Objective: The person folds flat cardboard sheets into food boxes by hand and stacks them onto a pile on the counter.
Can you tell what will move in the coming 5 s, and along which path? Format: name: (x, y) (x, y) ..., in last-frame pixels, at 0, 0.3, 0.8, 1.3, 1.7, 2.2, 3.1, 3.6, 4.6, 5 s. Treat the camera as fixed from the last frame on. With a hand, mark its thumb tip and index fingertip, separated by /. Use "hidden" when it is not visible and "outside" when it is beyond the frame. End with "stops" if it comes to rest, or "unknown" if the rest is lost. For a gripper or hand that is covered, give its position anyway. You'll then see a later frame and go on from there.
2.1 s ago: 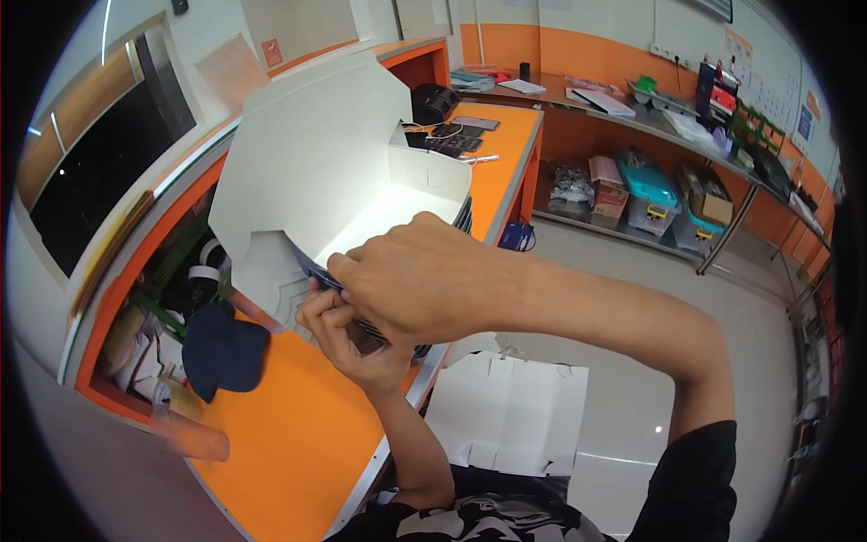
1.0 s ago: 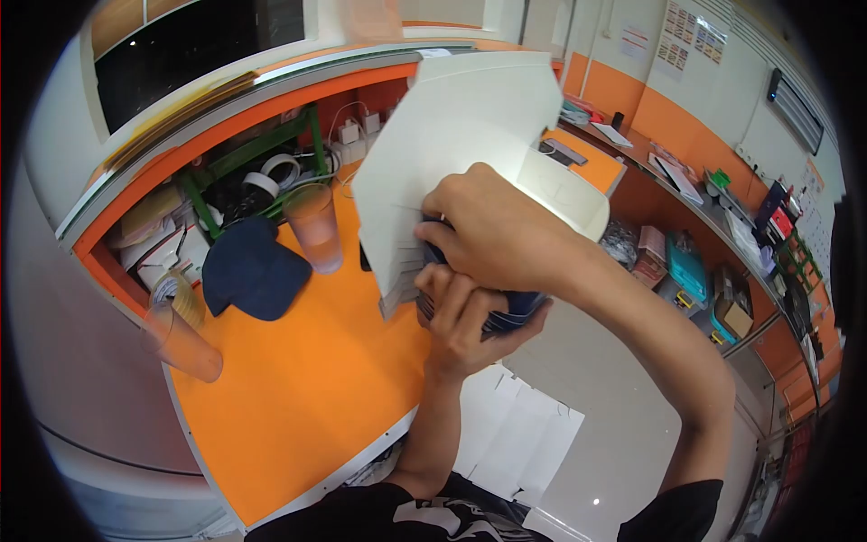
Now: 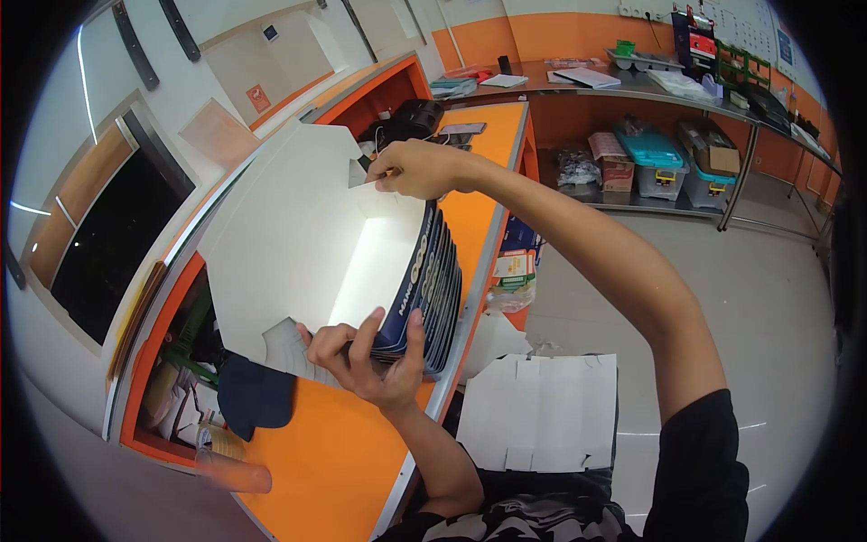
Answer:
left hand: (410, 313)/(379, 323) (412, 313)/(388, 328) (389, 313)/(374, 325) (397, 325)/(335, 316) (422, 351)/(325, 366) (453, 364)/(378, 371) (496, 412)/(464, 394) (494, 413)/(469, 395) (475, 412)/(464, 402) (474, 409)/(481, 394)
right hand: (377, 187)/(374, 188) (372, 185)/(372, 186) (388, 188)/(392, 192) (487, 226)/(478, 227) (438, 381)/(464, 272) (505, 369)/(527, 309) (598, 422)/(620, 401) (612, 417)/(621, 409) (586, 425)/(607, 404) (595, 409)/(608, 396)

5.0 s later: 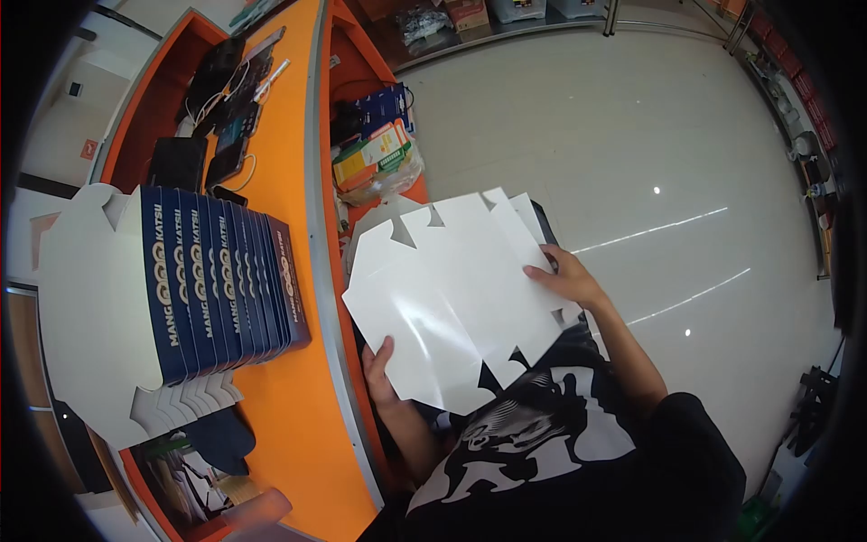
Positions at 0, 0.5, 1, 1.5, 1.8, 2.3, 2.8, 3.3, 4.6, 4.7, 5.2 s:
blue and white cardboard food box: (454, 298) (516, 271) (505, 286) (474, 266) (453, 257) (430, 255) (423, 242) (419, 255) (465, 258) (462, 249) (442, 277)
left hand: (384, 339)/(386, 317) (502, 294)/(467, 259) (464, 308)/(449, 268) (467, 270)/(474, 255) (489, 256)/(497, 250) (491, 265)/(504, 262) (500, 264)/(511, 261) (502, 268)/(510, 259) (451, 303)/(465, 285) (460, 302)/(464, 280) (423, 285)/(457, 258)
right hand: (529, 271)/(540, 248) (539, 288)/(540, 246) (529, 240)/(522, 220) (545, 273)/(535, 249) (544, 308)/(515, 272) (525, 307)/(505, 280) (514, 298)/(510, 262) (523, 290)/(516, 253) (542, 253)/(543, 230) (515, 287)/(523, 241) (504, 343)/(479, 344)

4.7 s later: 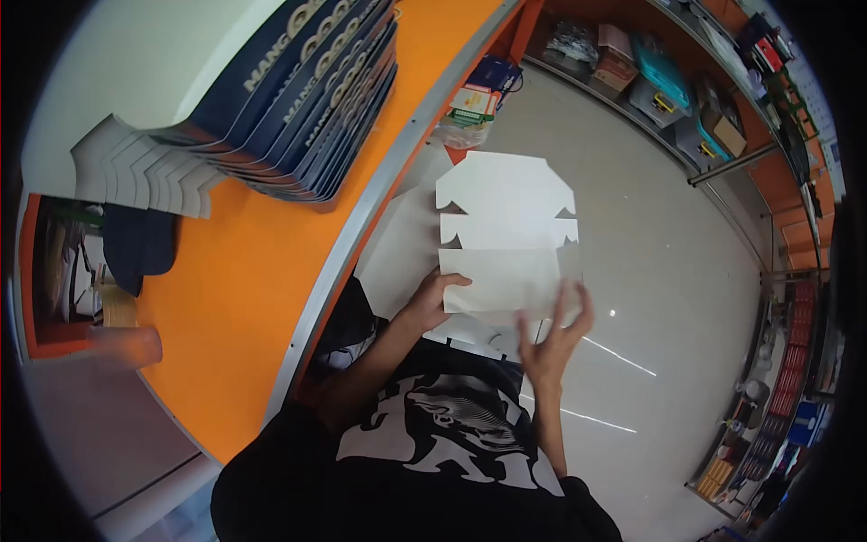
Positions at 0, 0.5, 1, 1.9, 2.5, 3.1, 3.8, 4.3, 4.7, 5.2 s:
blue and white cardboard food box: (505, 241) (489, 249) (505, 235) (525, 223) (486, 216) (484, 219) (486, 213) (506, 211) (569, 252) (562, 285)
left hand: (468, 280)/(479, 263) (451, 242)/(492, 243) (471, 250)/(509, 247) (529, 287)/(509, 255) (484, 278)/(474, 265) (466, 271)/(462, 252) (475, 275)/(469, 255) (491, 294)/(470, 244) (533, 317)/(522, 251) (516, 318)/(511, 255)
right hand: (533, 306)/(575, 280) (486, 342)/(470, 329) (488, 335)/(475, 324) (516, 317)/(515, 317) (485, 292)/(479, 284) (478, 280)/(475, 274) (483, 284)/(488, 283) (481, 299)/(487, 296) (561, 279)/(579, 272) (538, 304)/(544, 309)

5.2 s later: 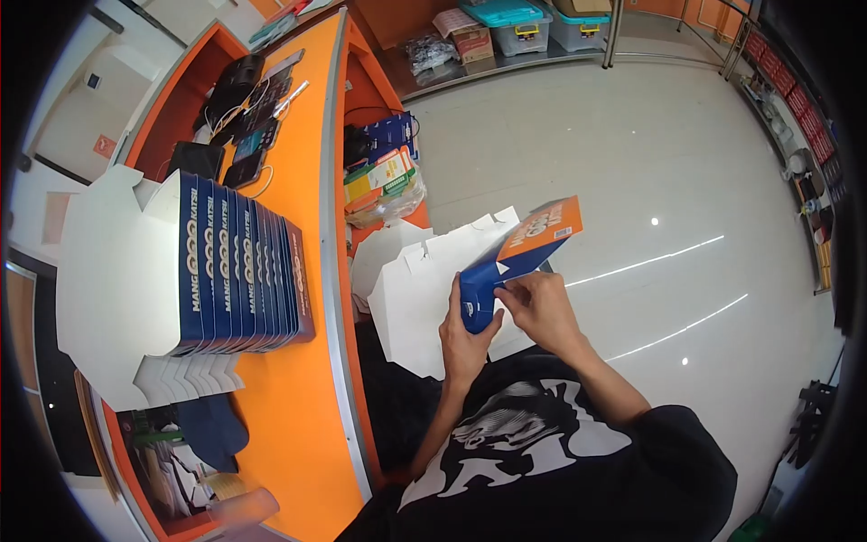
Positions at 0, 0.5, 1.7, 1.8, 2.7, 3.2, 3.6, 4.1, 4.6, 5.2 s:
blue and white cardboard food box: (512, 260) (518, 266) (468, 287) (460, 287) (460, 295) (456, 294) (451, 298) (447, 221) (212, 99) (154, 211)
left hand: (502, 313)/(457, 272) (498, 316)/(458, 275) (470, 324)/(452, 310) (507, 319)/(489, 295) (508, 319)/(507, 310) (505, 313)/(502, 297) (507, 309)/(501, 288) (403, 279)/(362, 260) (208, 383)/(136, 373) (202, 337)/(176, 346)
right hand: (500, 291)/(511, 290) (504, 298)/(508, 281) (521, 263)/(520, 262) (518, 268)/(517, 266) (501, 299)/(507, 301) (499, 304)/(508, 310) (498, 287)/(503, 293) (512, 180)/(508, 188) (197, 88)/(200, 75) (137, 195)/(137, 182)

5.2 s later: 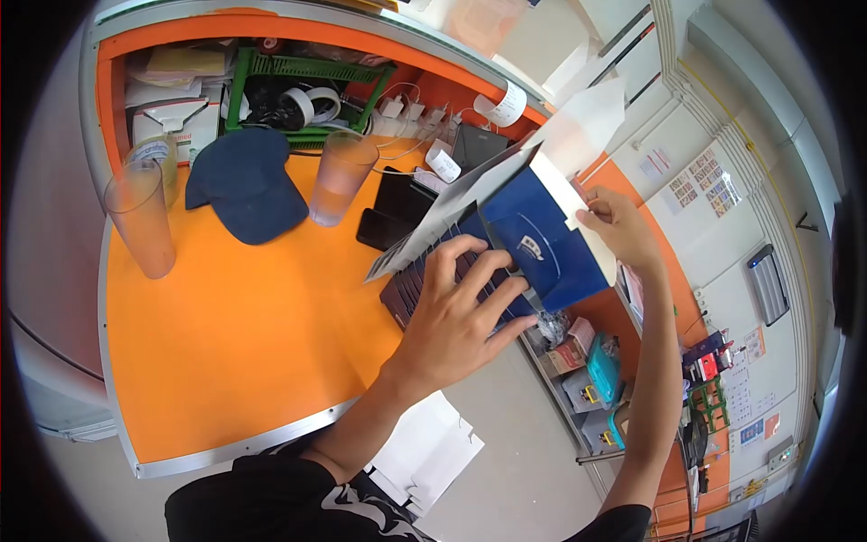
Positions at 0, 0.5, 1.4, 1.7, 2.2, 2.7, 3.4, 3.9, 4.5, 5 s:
blue and white cardboard food box: (555, 217) (546, 219) (534, 223) (537, 225) (551, 228) (557, 211) (552, 216) (559, 210) (557, 205) (558, 216)
left hand: (525, 323)/(517, 289) (525, 320)/(519, 272) (533, 322)/(517, 284) (536, 324)/(518, 288) (540, 339)/(522, 304) (550, 343)/(538, 312) (543, 330)/(532, 310) (543, 332)/(533, 315) (540, 329)/(534, 315) (542, 330)/(541, 306)
right hand: (580, 212)/(582, 205) (565, 184)/(576, 201) (525, 214)/(547, 213) (530, 218)/(550, 212) (541, 237)/(559, 235) (534, 254)/(553, 252) (559, 296)/(563, 275) (557, 285)/(569, 280) (547, 287)/(558, 277) (553, 274)/(548, 293)

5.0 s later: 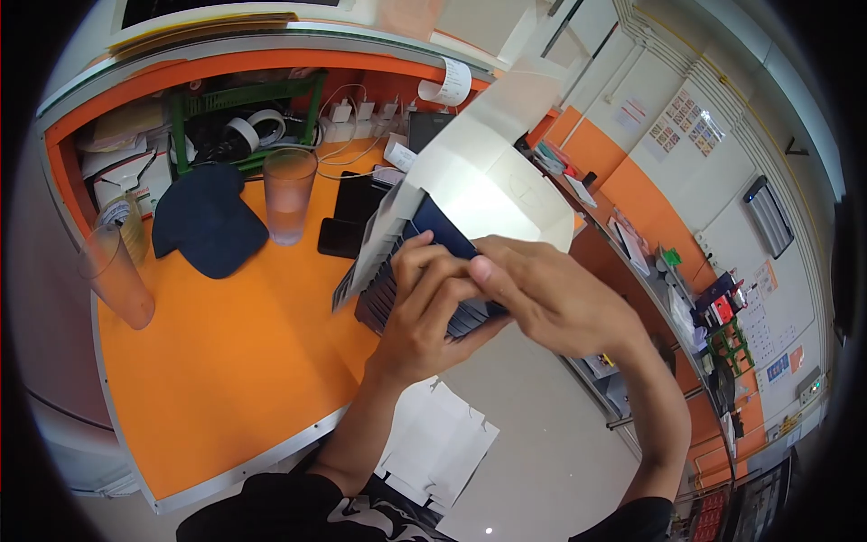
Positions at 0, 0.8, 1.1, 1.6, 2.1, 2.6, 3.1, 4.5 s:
left hand: (503, 316)/(489, 291) (520, 284)/(459, 238) (517, 277)/(465, 235) (501, 261)/(463, 221) (505, 265)/(471, 225) (420, 429)/(413, 396) (372, 412)/(362, 381) (417, 410)/(419, 406)
right hand: (487, 255)/(496, 275) (503, 151)/(507, 165) (512, 138)/(510, 157) (507, 144)/(507, 160) (533, 145)/(513, 164) (495, 460)/(497, 459) (449, 464)/(473, 459) (485, 457)/(487, 447)

